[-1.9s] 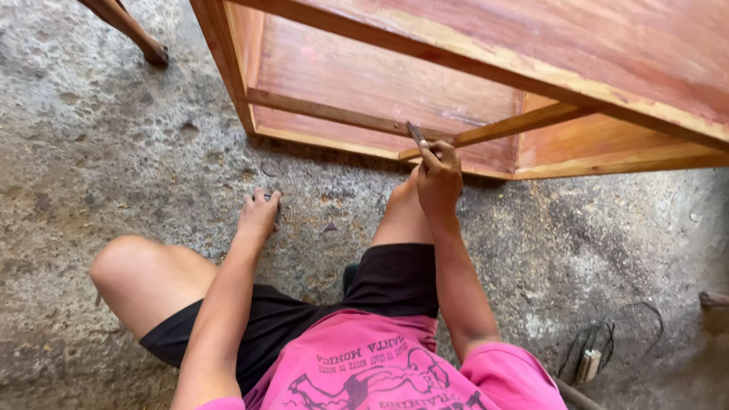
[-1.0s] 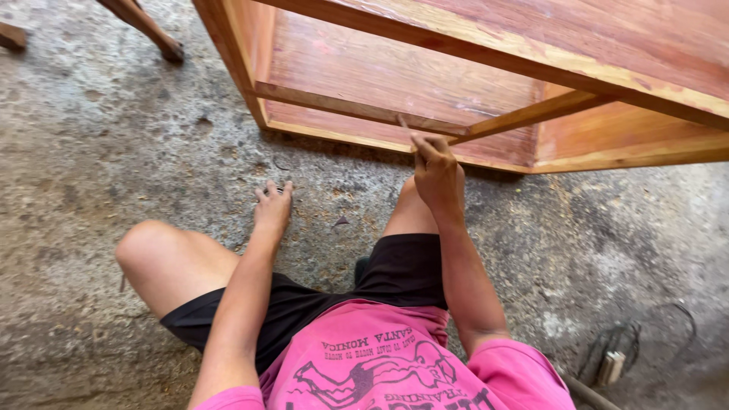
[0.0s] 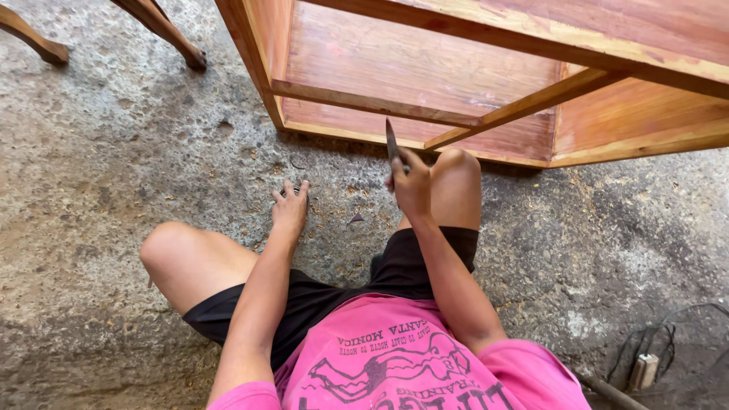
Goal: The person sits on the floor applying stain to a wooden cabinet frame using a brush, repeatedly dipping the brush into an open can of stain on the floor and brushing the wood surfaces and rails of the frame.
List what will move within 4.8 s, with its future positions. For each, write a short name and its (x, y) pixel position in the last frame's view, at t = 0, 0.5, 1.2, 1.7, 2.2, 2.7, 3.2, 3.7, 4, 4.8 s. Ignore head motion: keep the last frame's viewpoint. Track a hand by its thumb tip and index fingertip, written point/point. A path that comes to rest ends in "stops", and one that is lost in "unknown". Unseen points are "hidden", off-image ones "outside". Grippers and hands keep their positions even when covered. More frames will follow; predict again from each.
small pointed knife with dark handle: (392, 141) (390, 129) (386, 114) (386, 110) (358, 104) (339, 99) (327, 104) (321, 92) (331, 140) (349, 175)
left hand: (296, 204)/(307, 175) (311, 215)/(295, 179) (305, 211)/(297, 178) (299, 205)/(298, 187) (301, 206)/(298, 185) (300, 205)/(299, 185) (304, 205)/(301, 185) (303, 210)/(301, 184) (301, 198)/(301, 180) (305, 207)/(288, 176)
right hand: (392, 157)/(390, 146) (398, 144)/(398, 125) (394, 134)/(389, 118) (394, 126)/(387, 112) (375, 116)/(365, 107) (354, 118)/(344, 107) (345, 119)/(334, 109) (336, 107)/(324, 96) (340, 152)/(337, 133) (353, 185)/(351, 166)

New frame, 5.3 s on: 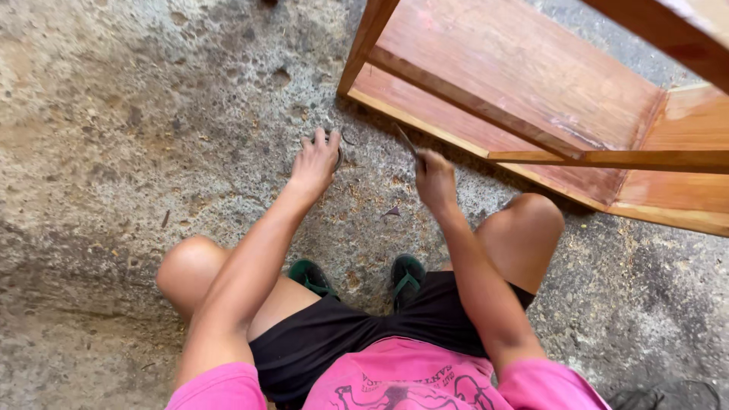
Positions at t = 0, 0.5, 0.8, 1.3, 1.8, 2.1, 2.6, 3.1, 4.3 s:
small pointed knife with dark handle: (410, 147) (404, 120) (400, 104) (451, 64) (393, 131) (400, 128) (391, 110) (387, 108) hidden
left hand: (328, 171)/(334, 135) (325, 182)/(330, 146) (321, 184)/(327, 158) (326, 167)/(331, 140) (313, 157)/(324, 137) (326, 155)/(334, 133) (342, 172)/(339, 129) (340, 171)/(337, 131) (336, 131)/(329, 139)
right hand: (414, 151)/(411, 144) (384, 51)/(383, 42) (383, 49)/(374, 72) (432, 64)/(433, 65) (384, 136)/(382, 120) (402, 126)/(401, 105) (392, 114)/(386, 95) (391, 111)/(384, 89) (351, 158)/(352, 154)

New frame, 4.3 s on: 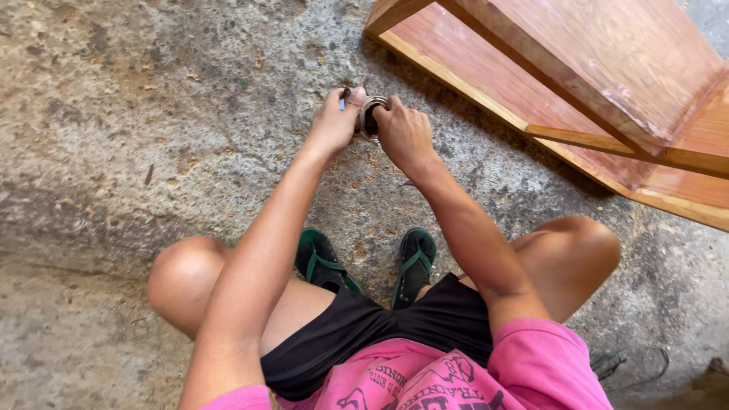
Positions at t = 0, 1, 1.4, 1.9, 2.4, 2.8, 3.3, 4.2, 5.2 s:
left hand: (363, 86)/(349, 92) (361, 139)/(375, 95) (363, 138)/(377, 93) (363, 133)/(379, 90) (365, 134)/(380, 89) (366, 138)/(380, 92) (365, 133)/(381, 89) (367, 137)/(381, 88) (357, 122)/(376, 90)
right hand: (376, 121)/(377, 116) (526, 138)/(543, 119) (508, 148)/(533, 126) (508, 139)/(534, 118) (511, 134)/(542, 113) (512, 137)/(553, 108) (521, 131)/(554, 106) (526, 131)/(547, 111) (520, 128)/(543, 108)

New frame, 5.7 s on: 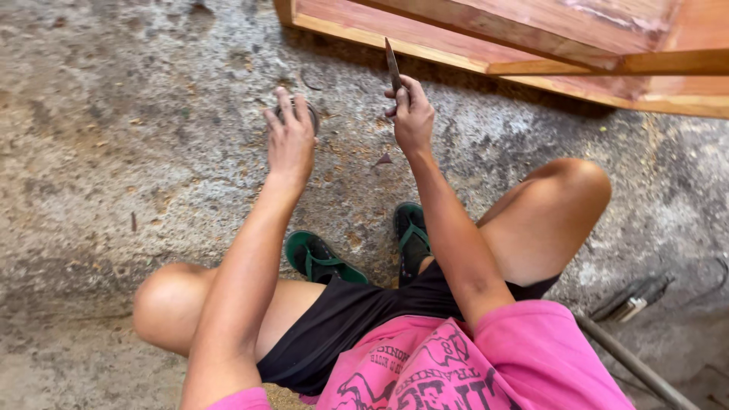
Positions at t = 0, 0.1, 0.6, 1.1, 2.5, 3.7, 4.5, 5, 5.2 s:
small pointed knife with dark handle: (393, 68) (371, 76) (352, 102) hidden (317, 5) (320, 4) (315, 23) (518, 39) (505, 32)
round metal can lid: (296, 117) (297, 117) (270, 97) (262, 95) (296, 115) (297, 114) (299, 116) (296, 116) (291, 115)
left hand: (316, 133)/(296, 79) (319, 135)/(299, 85) (292, 116)/(254, 66) (271, 102)/(244, 62) (306, 126)/(312, 82) (303, 125)/(313, 82) (303, 128)/(313, 87) (305, 117)/(309, 80) (302, 119)/(302, 82)
right hand: (394, 77)/(389, 56) (380, 88)/(374, 70) (372, 117)/(365, 101) (323, 114)/(326, 112) outside (319, 2)/outside (326, 21)/outside (501, 83)/(518, 49) (473, 73)/(502, 37)

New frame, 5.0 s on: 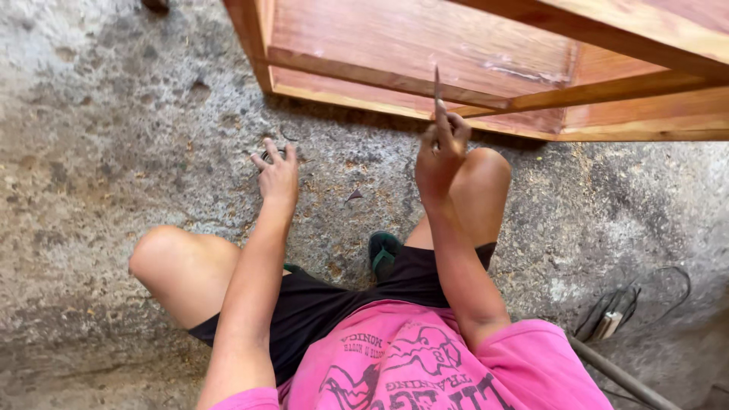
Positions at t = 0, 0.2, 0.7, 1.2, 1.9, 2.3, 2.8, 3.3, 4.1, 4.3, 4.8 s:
small pointed knife with dark handle: (437, 91) (430, 88) (437, 130) (435, 122) (423, 130) (353, 134) (334, 131) (293, 112) (286, 111) (292, 131) (348, 183)
round metal can lid: (278, 163) (273, 162) (274, 161) (268, 164) (270, 167) (275, 166) (256, 187) (256, 188) (254, 188) (256, 187) (298, 187)
left hand: (285, 163)/(288, 134) (283, 165)/(282, 135) (277, 163)/(278, 135) (272, 170)/(275, 137) (271, 178)/(282, 146) (278, 186)/(284, 146) (261, 199)/(259, 169) (254, 201)/(259, 173) (246, 204)/(253, 171) (261, 204)/(256, 169) (308, 208)/(299, 177)
right hand: (433, 123)/(437, 97) (413, 118)/(427, 91) (446, 157)/(446, 135) (441, 149)/(441, 125) (438, 148)/(430, 124) (368, 148)/(359, 132) (339, 133)/(330, 121) (301, 124)/(293, 109) (288, 133)/(287, 108) (300, 152)/(295, 127) (365, 191)/(356, 184)

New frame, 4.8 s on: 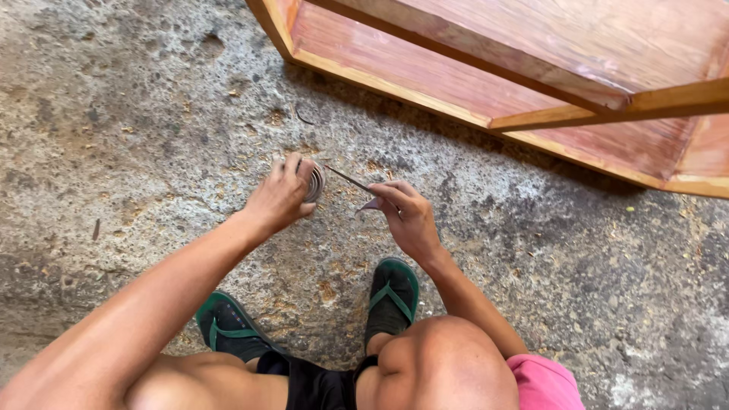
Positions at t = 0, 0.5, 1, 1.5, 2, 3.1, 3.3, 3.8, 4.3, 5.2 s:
small pointed knife with dark handle: (360, 186) (365, 193) (344, 183) (361, 191) (451, 145) (451, 132) (444, 129) (403, 130) (459, 228) (318, 128)
round metal can lid: (304, 180) (279, 182) (314, 184) (313, 183) (302, 180) (304, 181) (305, 181) (282, 151) (258, 115) (246, 114)
small metal can of stain: (308, 184) (308, 184) (308, 184) (308, 184) (308, 184) (308, 184) (308, 184) (283, 139) (233, 107) (184, 85)
left hand: (311, 208)/(307, 168) (281, 207)/(283, 157) (324, 208)/(320, 161) (321, 207)/(317, 159) (307, 219)/(325, 170) (307, 218)/(325, 175) (309, 218)/(329, 173) (275, 187)/(300, 149) (261, 133)/(287, 107) (248, 124)/(254, 100)
right hand: (379, 201)/(370, 189) (383, 203)/(377, 189) (369, 193)/(360, 185) (374, 206)/(371, 190) (449, 168)/(457, 143) (439, 152)/(459, 122) (431, 152)/(448, 123) (400, 154)/(407, 127) (456, 254)/(466, 223) (335, 145)/(332, 124)

